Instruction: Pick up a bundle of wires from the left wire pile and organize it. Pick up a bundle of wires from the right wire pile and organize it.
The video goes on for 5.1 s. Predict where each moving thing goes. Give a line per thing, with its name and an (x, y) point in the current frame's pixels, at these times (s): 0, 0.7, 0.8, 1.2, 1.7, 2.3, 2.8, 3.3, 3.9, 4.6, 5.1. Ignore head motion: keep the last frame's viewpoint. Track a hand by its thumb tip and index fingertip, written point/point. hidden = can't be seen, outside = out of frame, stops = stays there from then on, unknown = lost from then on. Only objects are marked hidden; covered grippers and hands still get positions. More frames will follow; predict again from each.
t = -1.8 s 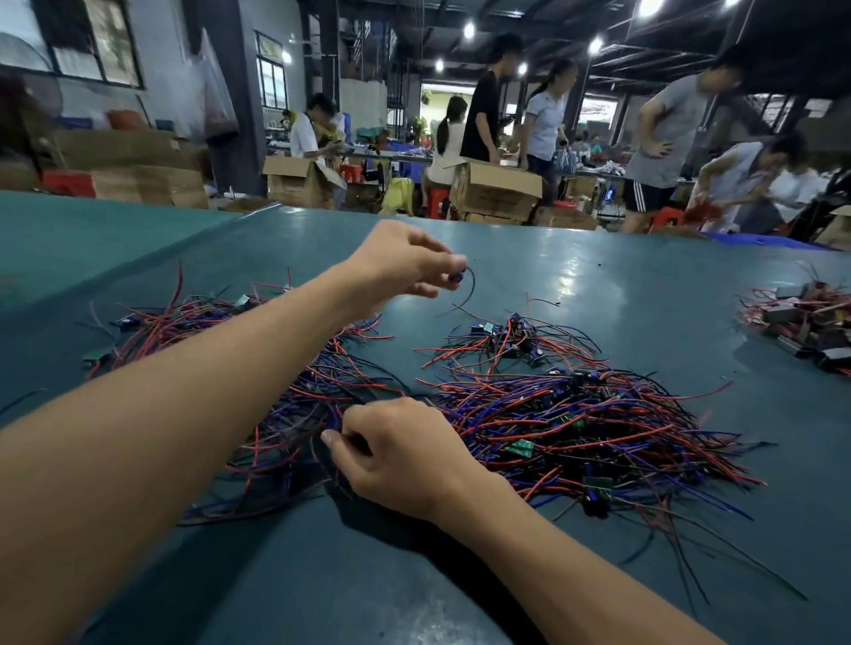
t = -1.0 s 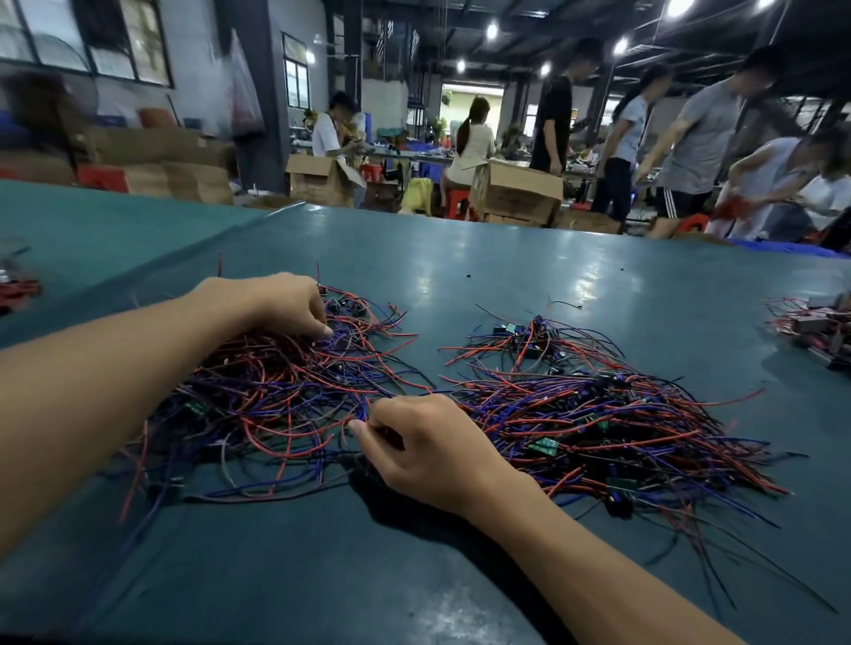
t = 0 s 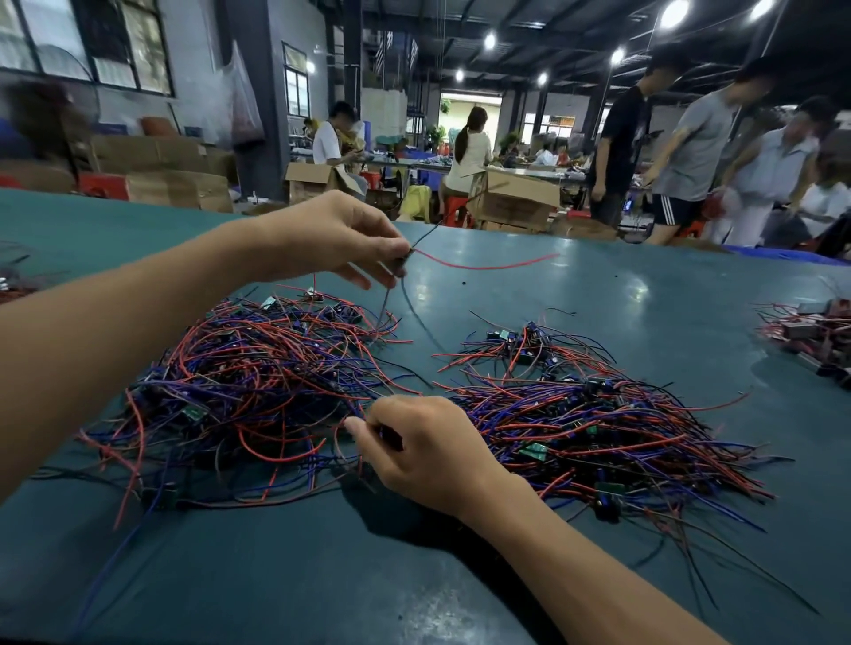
small circuit board with red, black and blue wires: (399, 262) (420, 304) (438, 314) (462, 350) (457, 349) (441, 343) (414, 307) (418, 337) (423, 341) (395, 321) (446, 332)
left hand: (403, 249)/(402, 261) (418, 310)/(431, 300) (436, 324)/(449, 304) (472, 353)/(458, 332) (462, 357)/(459, 368) (446, 354)/(447, 357) (412, 307)/(429, 300) (433, 323)/(432, 325) (419, 312)/(437, 331) (412, 314)/(407, 316) (449, 332)/(440, 303)
right hand: (354, 417)/(383, 438) (453, 333)/(448, 349) (457, 323)/(439, 348) (464, 327)/(456, 334) (504, 299)/(501, 326) (510, 294)/(514, 334) (560, 293)/(564, 262) (426, 347)/(424, 356) (434, 346)/(422, 370) (420, 358)/(460, 408) (478, 300)/(463, 329)

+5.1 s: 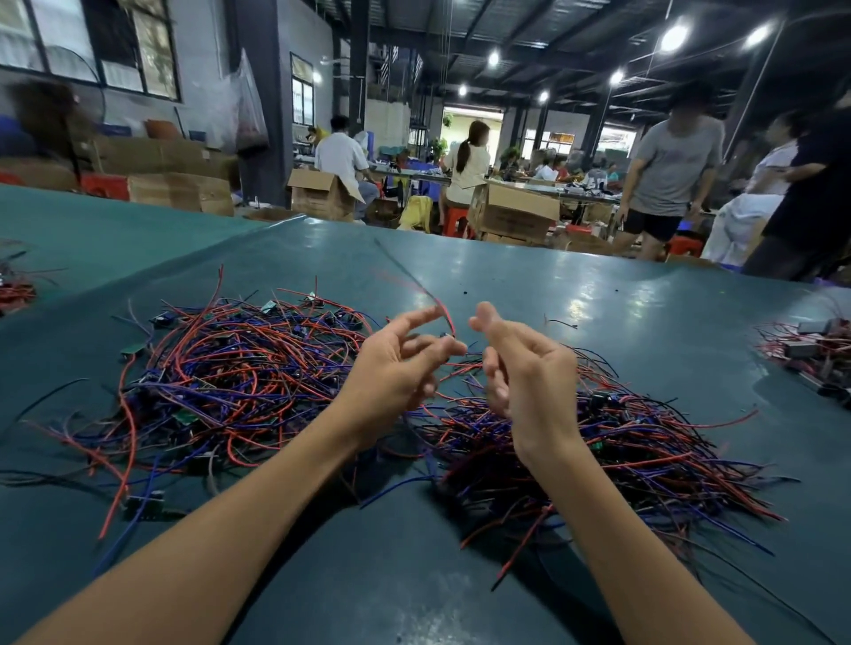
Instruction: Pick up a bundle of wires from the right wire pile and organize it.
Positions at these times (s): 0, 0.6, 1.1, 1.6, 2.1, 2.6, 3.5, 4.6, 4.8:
small circuit board with red, black and blue wires: (449, 342) (517, 340) (621, 384) (618, 400) (616, 416) stops
small circuit board with red, black and blue wires: hidden hidden hidden hidden hidden (341, 344) (408, 282) (460, 355) (463, 371)
left hand: (452, 341)/(444, 311) (463, 359)/(463, 343) (516, 419)/(537, 407) (485, 412)/(507, 418) (322, 376)/(333, 374) (327, 339)/(341, 341) (410, 277)/(414, 287) (452, 360)/(463, 356) (459, 374)/(468, 373)
right hand: (483, 310)/(467, 339) (587, 295)/(562, 306) unknown

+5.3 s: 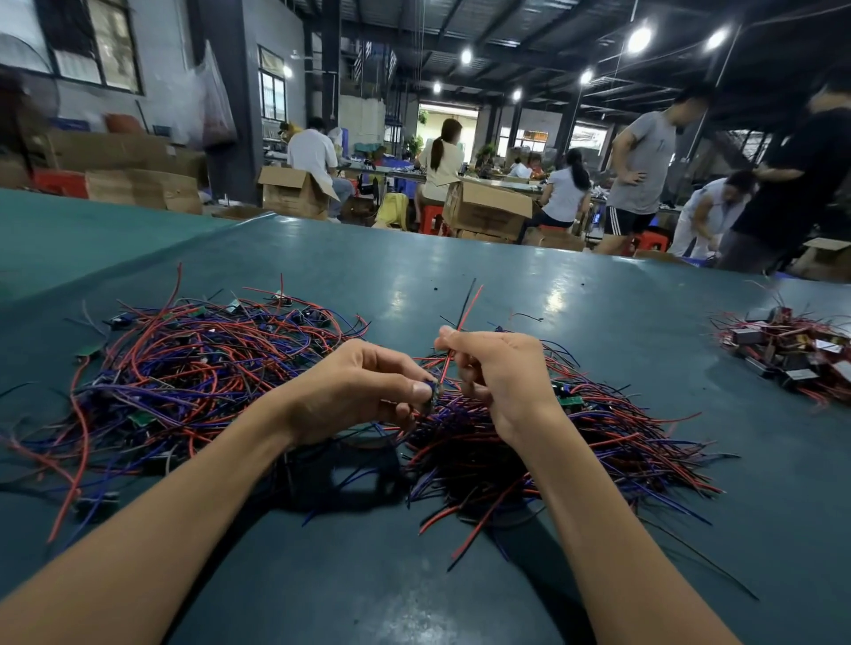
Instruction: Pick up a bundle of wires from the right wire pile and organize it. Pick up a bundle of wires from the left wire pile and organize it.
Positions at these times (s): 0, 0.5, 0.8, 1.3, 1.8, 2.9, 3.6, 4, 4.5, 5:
small circuit board with red, black and blue wires: (431, 392) (420, 413) (402, 343) (397, 337) (382, 342) (373, 312) (408, 307) (592, 368) (548, 389) (548, 389)
left hand: (423, 398)/(432, 396) (413, 422)/(421, 416) (397, 348)/(411, 345) (396, 335)/(404, 340) (386, 336)/(386, 340) (375, 324)/(399, 306) (402, 307)/(411, 308) (573, 353)/(591, 365) (493, 338)/(498, 338) (296, 350)/(283, 349)
right hand: (442, 332)/(438, 352) (483, 311)/(477, 322) (500, 295)/(484, 309) (393, 348)/(385, 373) (390, 376)/(391, 408) (480, 297)/(449, 336) (412, 376)/(423, 390) (416, 414)/(416, 399) (408, 397)/(411, 391) (358, 399)/(385, 433)

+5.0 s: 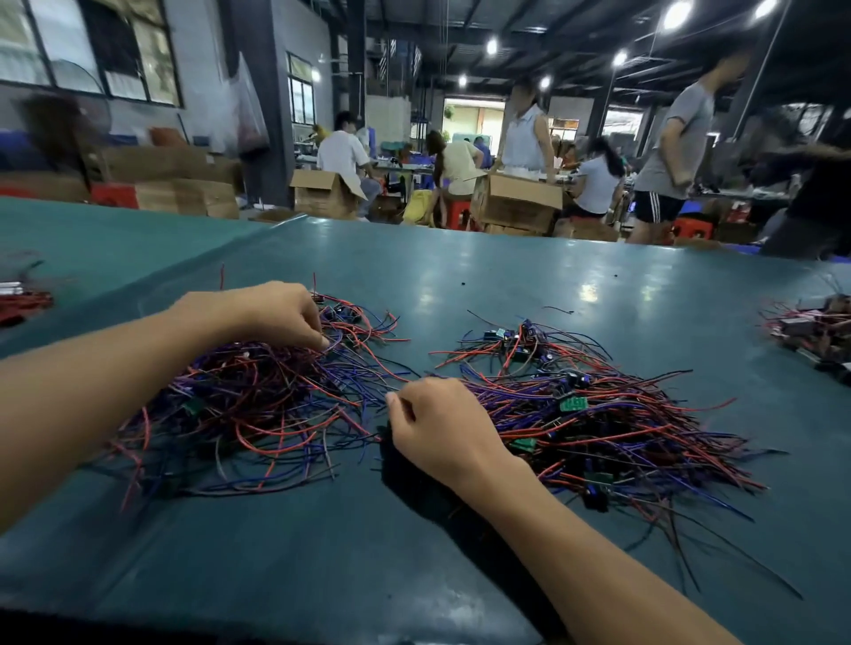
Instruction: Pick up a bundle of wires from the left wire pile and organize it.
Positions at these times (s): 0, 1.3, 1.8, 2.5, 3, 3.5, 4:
small circuit board with red, black and blue wires: hidden (354, 288) (402, 306) (433, 335) (452, 329) (479, 318) (457, 329)
left hand: (330, 344)/(318, 343) (364, 283)/(350, 299) (409, 263)/(421, 255) (330, 277)/(331, 290) (391, 312)/(359, 344) (424, 355)/(410, 398) (454, 304)/(474, 307)
right hand: (389, 390)/(416, 423) (401, 364)/(428, 402) (395, 368)/(418, 325) (418, 333)/(400, 368) (453, 321)/(427, 353) (483, 309)/(455, 338) (454, 318)/(420, 370)

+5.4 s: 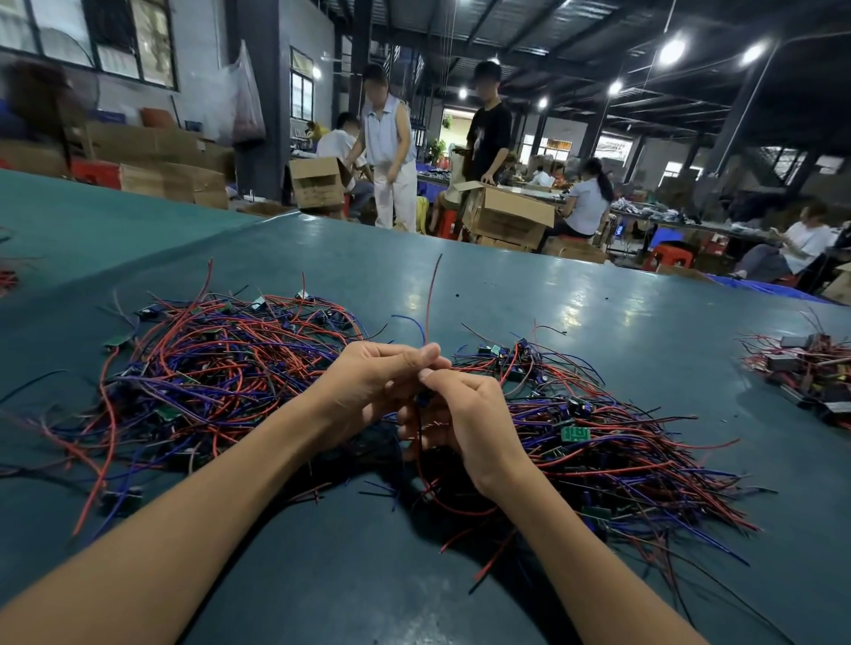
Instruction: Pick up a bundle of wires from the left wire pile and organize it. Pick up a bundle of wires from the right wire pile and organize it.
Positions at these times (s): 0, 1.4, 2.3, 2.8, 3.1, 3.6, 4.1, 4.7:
small circuit board with red, black and blue wires: (425, 386) (444, 367) (411, 341) (425, 357) (395, 352) (375, 344) (367, 318) (345, 326)
left hand: (435, 351)/(448, 372) (412, 317)/(430, 373) (408, 324)/(438, 345) (427, 340)/(449, 363) (399, 335)/(412, 357) (376, 330)/(390, 347) (365, 308)/(391, 318) (352, 328)/(349, 336)
right hand: (415, 373)/(393, 395) (448, 349)/(420, 361) (425, 355)/(420, 373) (419, 372)/(405, 389) (396, 399)/(388, 422) (382, 407)/(398, 448) (449, 338)/(472, 412) (403, 393)/(448, 433)

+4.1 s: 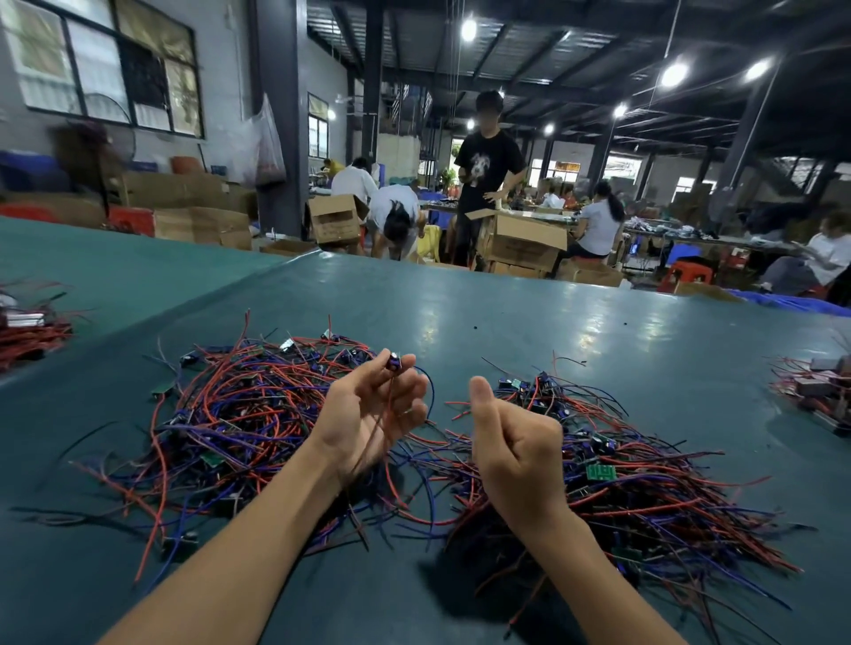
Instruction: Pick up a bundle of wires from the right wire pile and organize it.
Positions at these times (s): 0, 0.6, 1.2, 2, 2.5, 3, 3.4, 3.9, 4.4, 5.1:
small circuit board with red, black and blue wires: (394, 362) (374, 371) (421, 372) (432, 385) (657, 437) (587, 443) hidden hidden hidden hidden
left hand: (391, 352)/(416, 362) (380, 373)/(378, 382) (411, 351)/(454, 359) (442, 385)/(436, 394) (689, 432)/(635, 440) (598, 419)/(560, 412) (318, 396)/(314, 398) (353, 363)/(359, 352) (359, 383)/(366, 386) (378, 410)/(376, 408)
right hand: (473, 383)/(498, 454) (429, 434)/(474, 473) (430, 437)/(468, 473) (417, 464)/(442, 477) (428, 465)/(441, 469) (431, 460)/(435, 450) (417, 457)/(458, 486) (423, 458)/(467, 491) (426, 448)/(464, 484) (422, 454)/(463, 488)

